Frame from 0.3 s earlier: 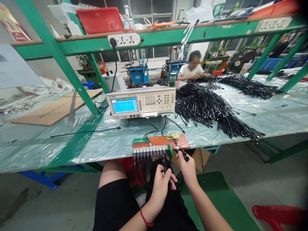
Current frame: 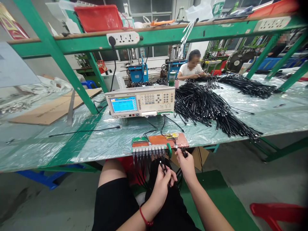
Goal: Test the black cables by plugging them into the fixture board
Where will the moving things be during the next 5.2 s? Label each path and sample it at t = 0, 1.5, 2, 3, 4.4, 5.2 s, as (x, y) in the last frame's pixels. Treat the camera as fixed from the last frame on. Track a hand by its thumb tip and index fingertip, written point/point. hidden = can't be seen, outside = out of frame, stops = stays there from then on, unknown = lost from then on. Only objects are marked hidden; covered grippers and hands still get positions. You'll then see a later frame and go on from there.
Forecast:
right hand: (178, 148)/(176, 155) (172, 156)/(174, 161) (178, 149)/(174, 155) stops

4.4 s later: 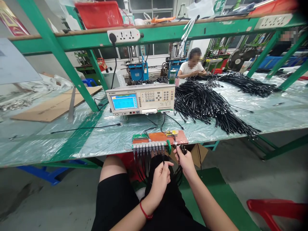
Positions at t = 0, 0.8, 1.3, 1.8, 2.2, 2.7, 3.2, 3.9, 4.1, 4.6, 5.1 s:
left hand: (167, 162)/(173, 166) (167, 161)/(173, 168) (167, 162)/(174, 169) (168, 162)/(175, 171) (167, 161)/(172, 171) (173, 164)/(175, 173) (178, 171)/(180, 170) (177, 171)/(180, 170) (177, 171)/(180, 170) (177, 171)/(180, 170) (142, 171)/(147, 169)
right hand: (177, 145)/(174, 152) (177, 146)/(175, 153) (180, 144)/(176, 150) (177, 144)/(174, 149) (176, 144)/(175, 151) (171, 152)/(170, 156) unknown

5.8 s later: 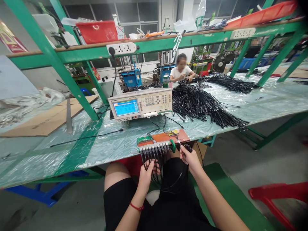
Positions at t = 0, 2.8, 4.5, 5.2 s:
single black cable: (87, 137) (87, 135) (184, 191) (192, 186)
left hand: (154, 160)/(156, 160) (120, 130)/(122, 130) (152, 152)/(152, 157) (140, 160)/(143, 161)

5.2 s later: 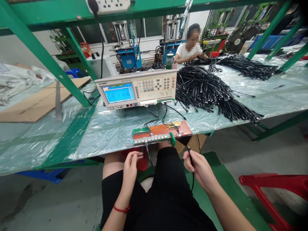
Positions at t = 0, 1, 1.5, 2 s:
single black cable: (192, 189) (183, 175) (186, 180) (186, 183)
left hand: (135, 154)/(138, 154) (124, 171)/(125, 164) stops
right hand: (190, 149)/(184, 158) (181, 139)/(180, 149) (185, 137)/(178, 145) (180, 165)/(184, 171)

